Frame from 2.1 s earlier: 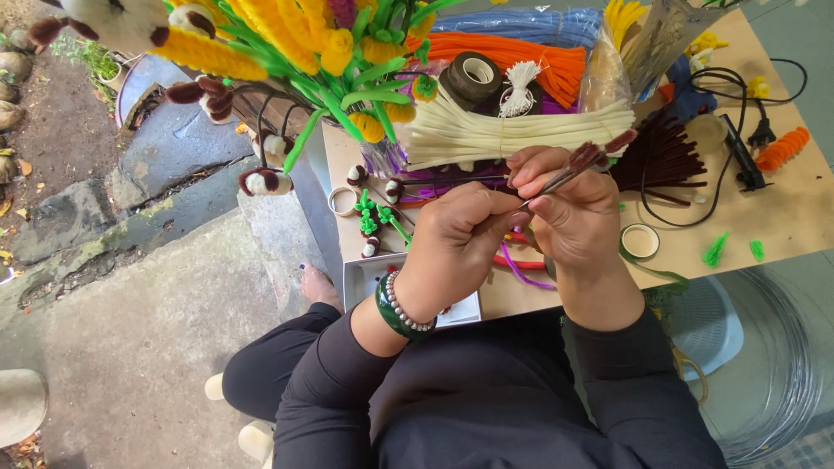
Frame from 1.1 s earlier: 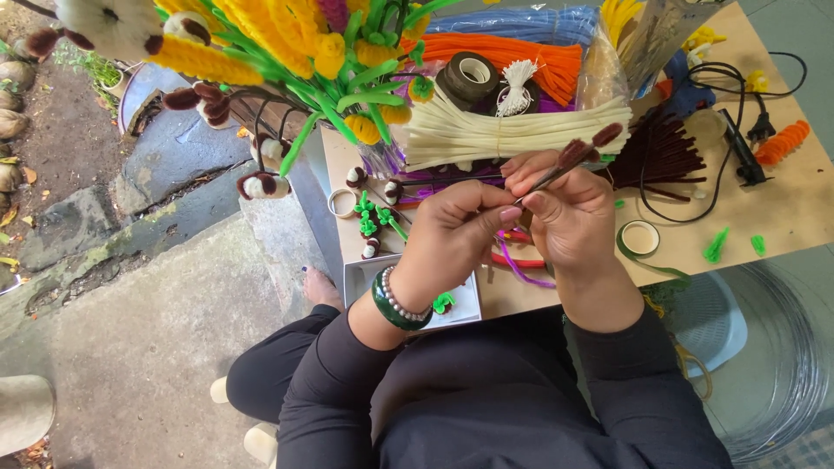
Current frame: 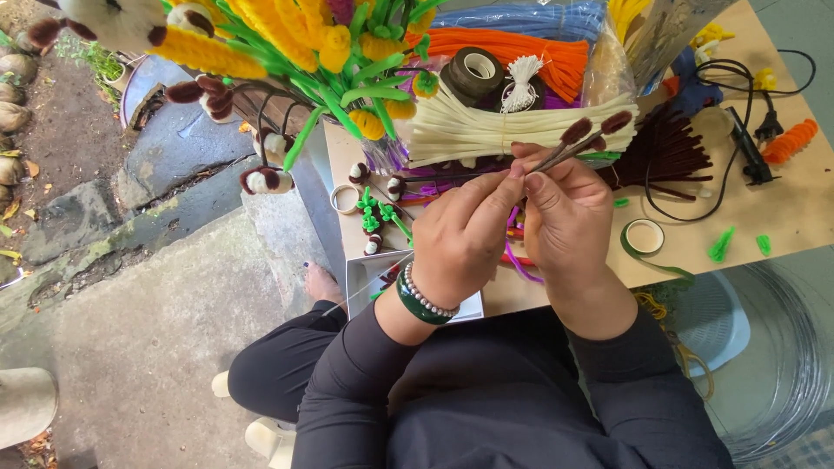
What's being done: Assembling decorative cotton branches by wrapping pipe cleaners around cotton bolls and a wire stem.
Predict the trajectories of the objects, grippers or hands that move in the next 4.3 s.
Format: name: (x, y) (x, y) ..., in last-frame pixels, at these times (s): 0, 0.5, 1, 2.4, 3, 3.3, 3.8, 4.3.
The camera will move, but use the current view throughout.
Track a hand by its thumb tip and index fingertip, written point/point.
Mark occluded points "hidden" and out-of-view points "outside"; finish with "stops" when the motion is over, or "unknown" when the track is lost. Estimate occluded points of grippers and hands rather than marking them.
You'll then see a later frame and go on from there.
wire stem with brown pipe-cleaner buds: (547, 163) (554, 171) (559, 177) (555, 221) (558, 277) (559, 278) (522, 195) (541, 220)
strip of brown floral tape: hidden hidden hidden hidden hidden (517, 257) (516, 228) (516, 202)
left hand: (507, 188)/(526, 174) (501, 199)/(517, 203) (505, 215)/(520, 208) (505, 236)/(517, 230) (514, 287)/(516, 277) (520, 287)/(522, 273) (488, 231)/(492, 222) (507, 247)/(500, 220)
right hand: (527, 174)/(524, 170) (528, 185)/(526, 182) (528, 190)/(525, 194) (519, 232)/(524, 222) (505, 255)/(503, 245) (499, 248)/(493, 238) (548, 194)/(563, 176) (504, 174)/(513, 163)

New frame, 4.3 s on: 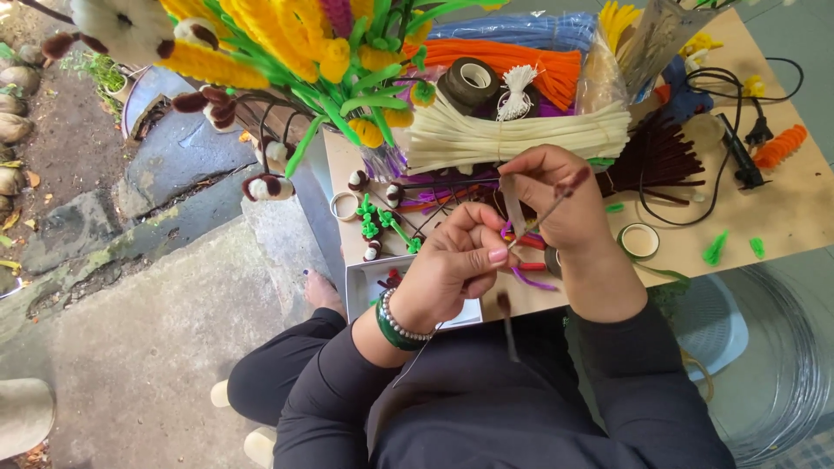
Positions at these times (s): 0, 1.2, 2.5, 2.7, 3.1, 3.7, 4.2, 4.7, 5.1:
wire stem with brown pipe-cleaner buds: (537, 221) (478, 199) (476, 176) (461, 179) (483, 182) (497, 202) (500, 197) (522, 206) (518, 201)
strip of brown floral tape: (512, 205) (516, 195) (470, 213) (462, 218) (485, 219) (500, 234) (498, 216) (507, 204) (508, 213)
left hand: (504, 248)/(497, 222) (465, 235)/(469, 231) (454, 208)/(456, 193) (453, 218)/(450, 206) (470, 218)/(471, 214) (482, 237)/(481, 233) (493, 232)/(482, 213) (507, 239)/(512, 218) (495, 232)/(507, 219)
right hand: (501, 178)/(509, 166) (545, 330)/(541, 326) (483, 261)/(477, 253) (482, 256)/(477, 250) (525, 226)/(517, 224) (511, 202)/(509, 198) (497, 188)/(499, 162) (509, 183)/(501, 157) (522, 188)/(511, 165)

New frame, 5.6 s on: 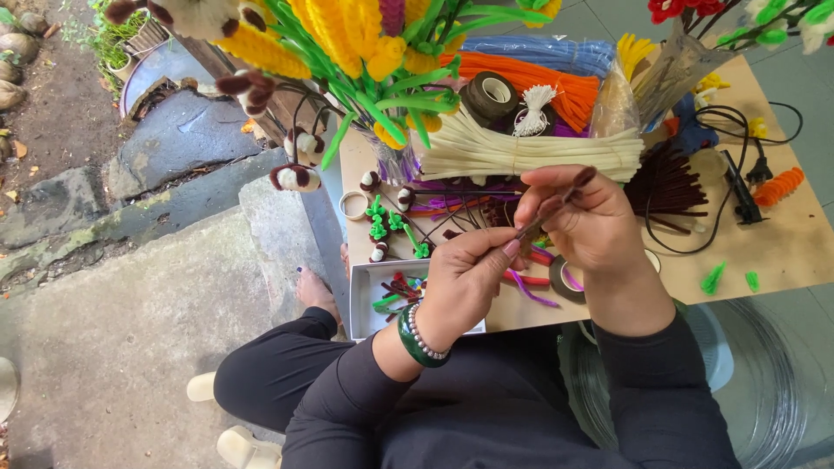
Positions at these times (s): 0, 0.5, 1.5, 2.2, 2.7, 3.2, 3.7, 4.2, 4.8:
wire stem with brown pipe-cleaner buds: (538, 219) (535, 213) (548, 240) (545, 285) (533, 297) (553, 313) (521, 189) (560, 184) (540, 203)
brown floral tape roll with a purple pipe cleaner through it: (571, 278) (571, 278) (571, 278) (571, 278) (572, 276) (630, 179) (678, 316) (585, 244) (595, 240)
strip of brown floral tape: hidden hidden hidden hidden hidden (538, 214) (522, 225) (539, 198) (522, 223)
left hand: (515, 241)/(524, 232) (507, 235)/(520, 228) (520, 250)/(531, 258) (520, 297)/(524, 306) (511, 303)/(516, 311) (527, 313)/(526, 330) (497, 212)/(504, 220) (516, 215)/(529, 204) (496, 243)/(508, 213)
right hand: (538, 211)/(527, 178) (519, 221)/(531, 179) (513, 241)/(514, 227) (521, 232)/(515, 219) (579, 250)/(585, 241) (622, 192)/(644, 175) (717, 295)/(695, 291) (587, 203)/(588, 187) (522, 239)/(526, 238)

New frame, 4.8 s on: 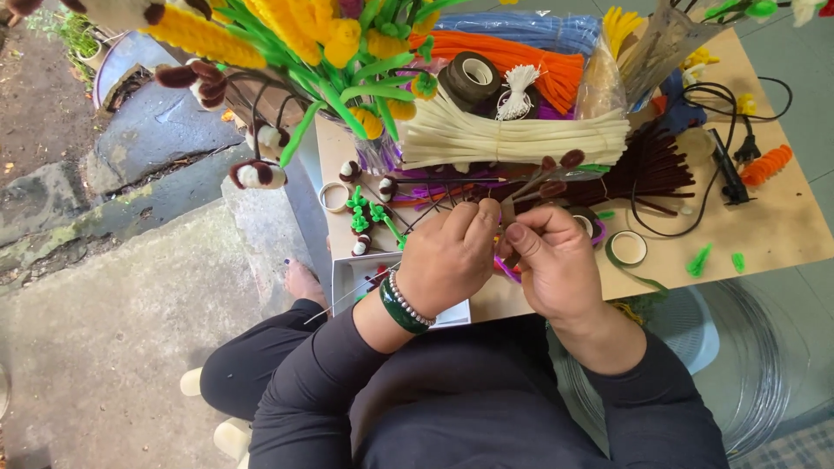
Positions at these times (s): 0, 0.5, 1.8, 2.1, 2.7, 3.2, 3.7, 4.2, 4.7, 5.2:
wire stem with brown pipe-cleaner buds: (525, 190) (527, 213) (552, 284) (544, 282) (496, 197) (502, 205) (521, 224) (511, 216) (526, 220) (582, 229)
strip of brown floral tape: (507, 212) (510, 230) (517, 273) (515, 269) (509, 196) hidden hidden hidden hidden hidden
left hand: (480, 234)/(492, 203) (494, 234)/(510, 236) (530, 294)/(534, 306) (522, 289)/(526, 291) (456, 236)/(480, 206) (467, 239)/(488, 212) (495, 239)/(484, 227) (497, 254)/(480, 254) (487, 254)/(477, 245) (414, 251)/(384, 275)
right hand: (508, 228)/(512, 227) (507, 234)/(511, 232) (497, 257)/(490, 258) (496, 250)/(488, 251) (499, 313)/(497, 296) (478, 229)/(479, 203) (495, 239)/(489, 224) (493, 228)/(501, 231) (497, 238)/(502, 233) (555, 253)/(548, 241)

